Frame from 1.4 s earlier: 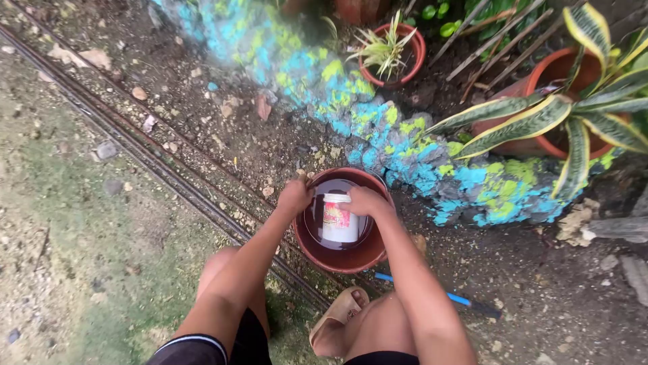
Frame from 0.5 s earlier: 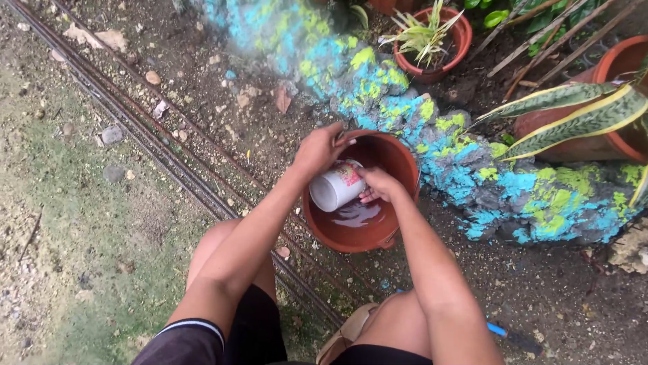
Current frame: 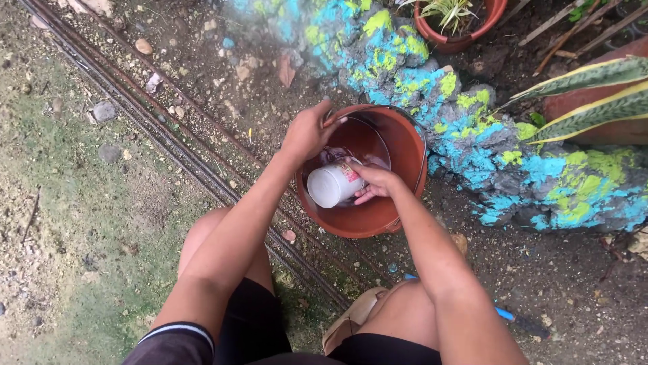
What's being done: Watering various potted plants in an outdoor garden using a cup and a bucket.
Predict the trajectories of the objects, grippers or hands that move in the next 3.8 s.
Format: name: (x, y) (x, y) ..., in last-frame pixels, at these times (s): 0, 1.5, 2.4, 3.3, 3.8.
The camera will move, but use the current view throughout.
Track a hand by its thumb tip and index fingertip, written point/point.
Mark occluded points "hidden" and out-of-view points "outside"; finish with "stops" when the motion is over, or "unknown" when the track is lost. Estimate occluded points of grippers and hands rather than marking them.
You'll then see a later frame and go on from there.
white plastic cup with printed label: (335, 184) (376, 129) hidden hidden hidden
reddish-brown plastic bucket: (361, 171) (336, 156) (319, 142) stops
left hand: (344, 120)/(325, 117) (319, 105)/(309, 82) unknown
right hand: (346, 160)/(348, 174) (375, 161)/(377, 154) unknown

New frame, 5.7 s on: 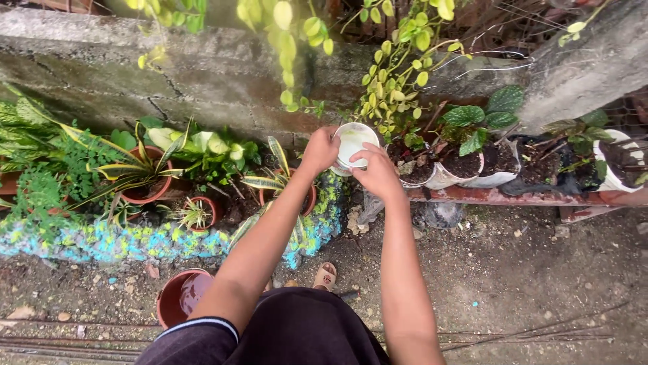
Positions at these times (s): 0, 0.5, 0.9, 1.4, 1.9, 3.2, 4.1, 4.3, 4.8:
white plastic cup with printed label: (354, 148) (374, 145) (381, 133) (418, 126) (436, 108) (408, 137) (457, 107) (477, 104) (503, 84)
left hand: (340, 136)/(346, 131) (359, 138)/(356, 126) (366, 128)/(365, 112) (408, 125)/(408, 105) (433, 111)/(438, 89) (395, 139)/(388, 128) (443, 104)/(438, 92) (465, 98)/(461, 85) (506, 85)/(512, 65)
right hand: (355, 172)/(352, 162) (414, 147)/(408, 139) (417, 137)/(409, 132) (428, 130)/(419, 130) (426, 127)/(419, 129) (378, 176)/(379, 174) (480, 100)/(469, 101) (499, 102)/(482, 105) (487, 115)/(476, 121)

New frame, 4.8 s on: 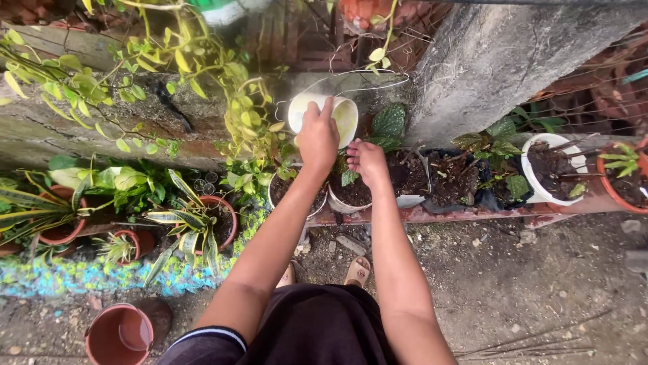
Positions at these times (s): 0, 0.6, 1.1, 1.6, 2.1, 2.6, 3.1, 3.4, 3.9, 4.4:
white plastic cup with printed label: (325, 119) (364, 133) (473, 148) (526, 145) (554, 163) (592, 164) (578, 175) (607, 181) outside outside
left hand: (329, 119)/(330, 97) (346, 121)/(347, 117) (430, 120)/(435, 138) (458, 147)/(449, 146) (485, 150)/(488, 155) (505, 154)/(511, 152) (491, 155)/(492, 156) (519, 152)/(520, 153) (580, 158)/(581, 156) (581, 155)/(581, 157)
right hand: (358, 140)/(349, 147) (370, 150)/(387, 110) (467, 166)/(493, 115) (515, 170)/(541, 112) (542, 182)/(578, 132) (577, 168)/(643, 136) (566, 177)/(633, 157) (584, 192)/outside outside outside

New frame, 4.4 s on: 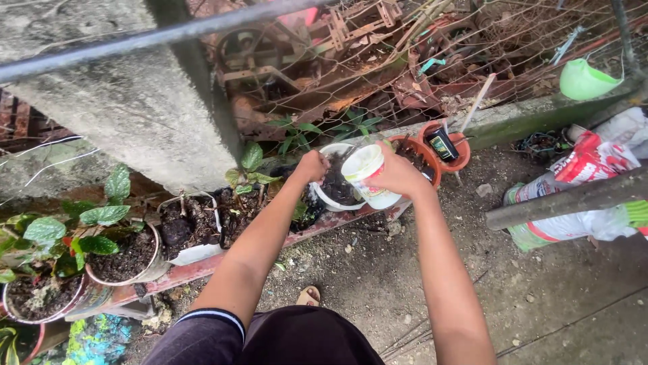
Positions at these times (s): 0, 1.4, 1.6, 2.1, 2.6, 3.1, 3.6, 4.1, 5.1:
white plastic cup with printed label: (371, 175) (476, 172) (482, 158) (316, 149) (153, 208) outside outside outside outside
left hand: (325, 168)/(326, 169) (439, 163)/(430, 166) (432, 148)/(427, 151) (289, 148)/(302, 155) (115, 214)/(130, 208) outside outside outside outside
right hand: (364, 187)/(380, 139) (453, 181)/(474, 156) (457, 167)/(482, 133) (313, 158)/(329, 121) (154, 225)/(155, 168) outside outside outside outside

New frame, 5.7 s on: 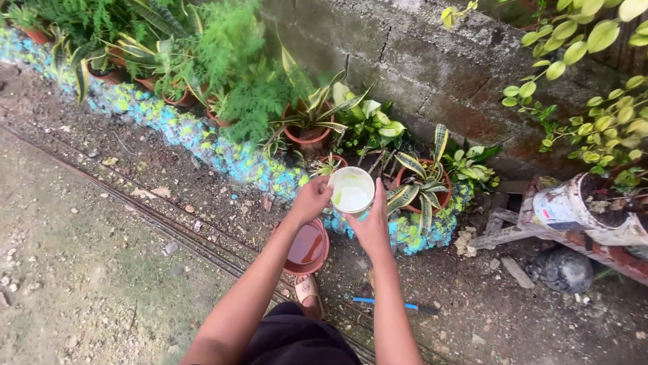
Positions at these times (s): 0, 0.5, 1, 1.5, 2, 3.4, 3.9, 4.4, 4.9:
white plastic cup with printed label: (351, 191) (320, 239) (303, 250) (304, 243) (291, 250) (76, 114) (7, 99) (91, 56) (72, 57)
reddish-brown plastic bucket: (303, 244) (303, 244) (303, 244) (306, 246) (282, 249) (8, 169) outside (21, 92) (39, 70)
left hand: (333, 186)/(332, 179) (299, 238)/(301, 229) (275, 247)/(271, 245) (287, 239)/(279, 231) (270, 244)/(271, 243) outside outside (8, 79)/(13, 74) (31, 57)/(33, 59)
right hand: (344, 215)/(380, 178) (317, 263)/(323, 258) (299, 265)/(305, 262) (301, 254)/(305, 253) (296, 257)/(299, 256) (69, 108)/(86, 104) (11, 89)/(31, 88) (87, 61)/(102, 64) (81, 35)/(89, 49)

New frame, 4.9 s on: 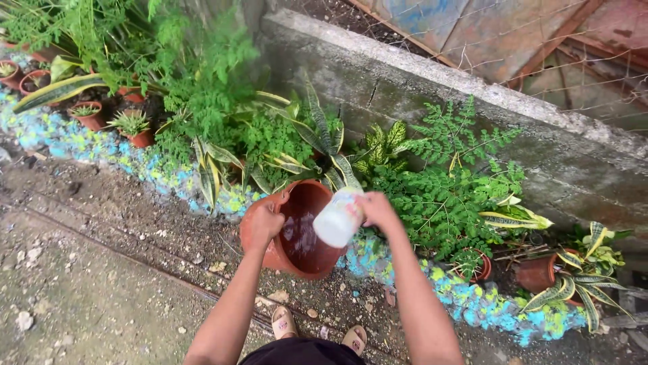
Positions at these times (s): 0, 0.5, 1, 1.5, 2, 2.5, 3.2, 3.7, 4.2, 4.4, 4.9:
white plastic cup with printed label: (340, 217) (311, 243) (367, 233) (448, 195) (342, 229) (360, 238) (364, 213) (280, 246) (224, 255) (217, 194) (192, 192)
reddish-brown plastic bucket: (296, 230) (313, 235) (345, 240) (387, 229) (382, 231) (345, 237) (354, 218) (283, 249) (148, 261) (136, 241) (168, 159)
left hand: (279, 215)/(277, 215) (294, 210)/(293, 208) (313, 216)/(313, 211) (352, 204)/(351, 200) (335, 204)/(331, 203) (310, 216)/(306, 218) (316, 204)/(311, 206) (243, 234)/(241, 231) (138, 257)/(136, 262) (124, 243)/(123, 239) (143, 179)/(141, 175)
right hand: (356, 197)/(357, 207) (324, 225)/(316, 239) (380, 225)/(382, 232) (449, 197)/(456, 197) (364, 216)/(356, 223) (377, 228)/(374, 234) (376, 213)/(373, 217) (293, 225)/(291, 237) (222, 226)/(235, 238) (209, 156)/(224, 175) (203, 158)/(204, 176)

